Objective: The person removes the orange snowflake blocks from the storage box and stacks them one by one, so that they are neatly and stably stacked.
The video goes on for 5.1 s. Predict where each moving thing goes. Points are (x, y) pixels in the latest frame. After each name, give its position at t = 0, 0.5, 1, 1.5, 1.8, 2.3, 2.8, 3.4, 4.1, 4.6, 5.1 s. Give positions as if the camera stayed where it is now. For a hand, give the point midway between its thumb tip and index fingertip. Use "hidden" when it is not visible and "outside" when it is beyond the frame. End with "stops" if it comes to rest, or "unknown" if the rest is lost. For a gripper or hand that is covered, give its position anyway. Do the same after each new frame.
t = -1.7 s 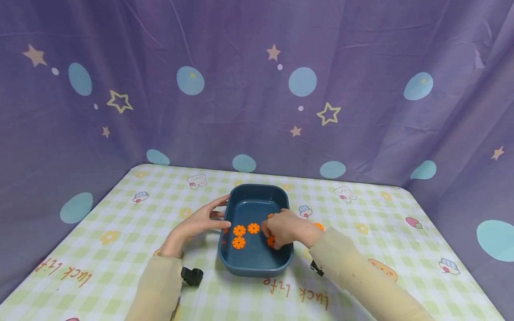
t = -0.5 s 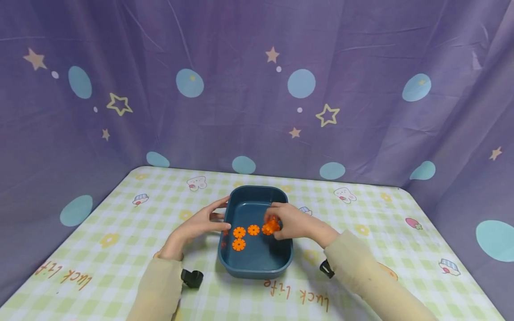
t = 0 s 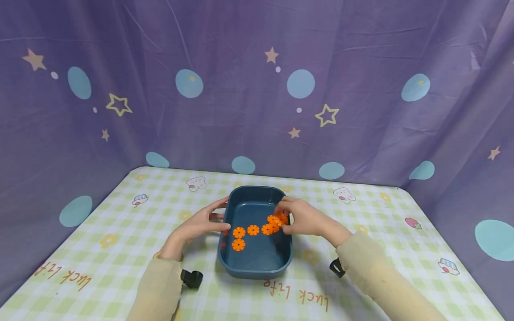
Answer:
orange snowflake block: (282, 218) (296, 215) (310, 216) (315, 221) (316, 225) (318, 227) stops
right hand: (273, 221) (288, 217) (301, 219) (305, 223) (307, 227) (308, 231) (309, 231) (307, 228) (291, 217) (271, 215) (250, 224)

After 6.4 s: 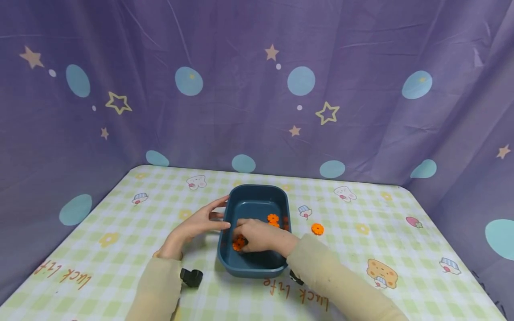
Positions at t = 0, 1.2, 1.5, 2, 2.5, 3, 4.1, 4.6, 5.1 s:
orange snowflake block: (238, 244) (248, 238) (256, 233) (264, 224) (280, 215) (295, 213) (315, 222) (317, 225) (318, 227)
right hand: (230, 248) (240, 241) (245, 237) (255, 227) (270, 218) (286, 217) (305, 224) (307, 229) (308, 231)

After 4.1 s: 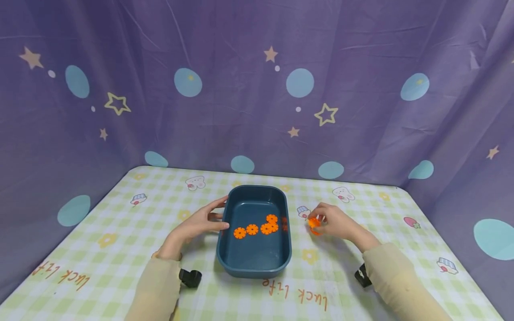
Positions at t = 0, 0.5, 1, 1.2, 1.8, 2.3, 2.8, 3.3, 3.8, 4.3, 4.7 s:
right hand: (304, 225) (306, 230) (307, 231) (307, 231) (304, 225) (289, 215) (276, 212) (257, 218) (246, 228) (243, 234) (245, 235)

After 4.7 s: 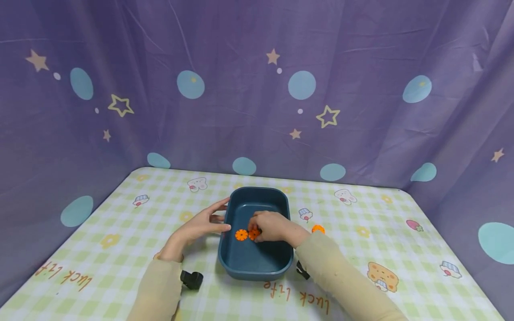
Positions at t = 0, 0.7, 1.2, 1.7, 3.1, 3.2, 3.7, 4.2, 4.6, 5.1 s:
orange snowflake block: (254, 234) (254, 233) (258, 227) (268, 219) (307, 221) (309, 222) (318, 226) (319, 228) stops
right hand: (247, 237) (247, 236) (250, 229) (260, 223) (299, 223) (301, 225) (309, 230) stops

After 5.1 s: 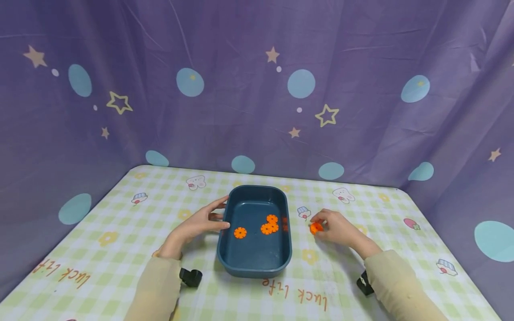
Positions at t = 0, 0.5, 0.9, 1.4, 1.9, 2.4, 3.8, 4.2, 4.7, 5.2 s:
orange snowflake block: (240, 233) (240, 233) (240, 233) (240, 233) (240, 233) (240, 232) (244, 236) (253, 232) (270, 218) (286, 212)
right hand: (306, 229) (299, 219) (282, 209) (253, 218) (236, 231) (232, 236) (237, 238) (245, 235) (261, 222) (277, 214)

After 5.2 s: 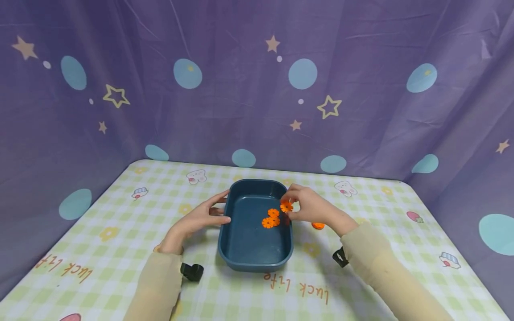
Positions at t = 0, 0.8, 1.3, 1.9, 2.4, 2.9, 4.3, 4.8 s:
orange snowflake block: (287, 207) (311, 211) (317, 216) (318, 219) (318, 223) (318, 223) hidden hidden
right hand: (278, 209) (303, 214) (307, 219) (308, 223) (308, 220) (291, 208) (264, 214) (267, 218)

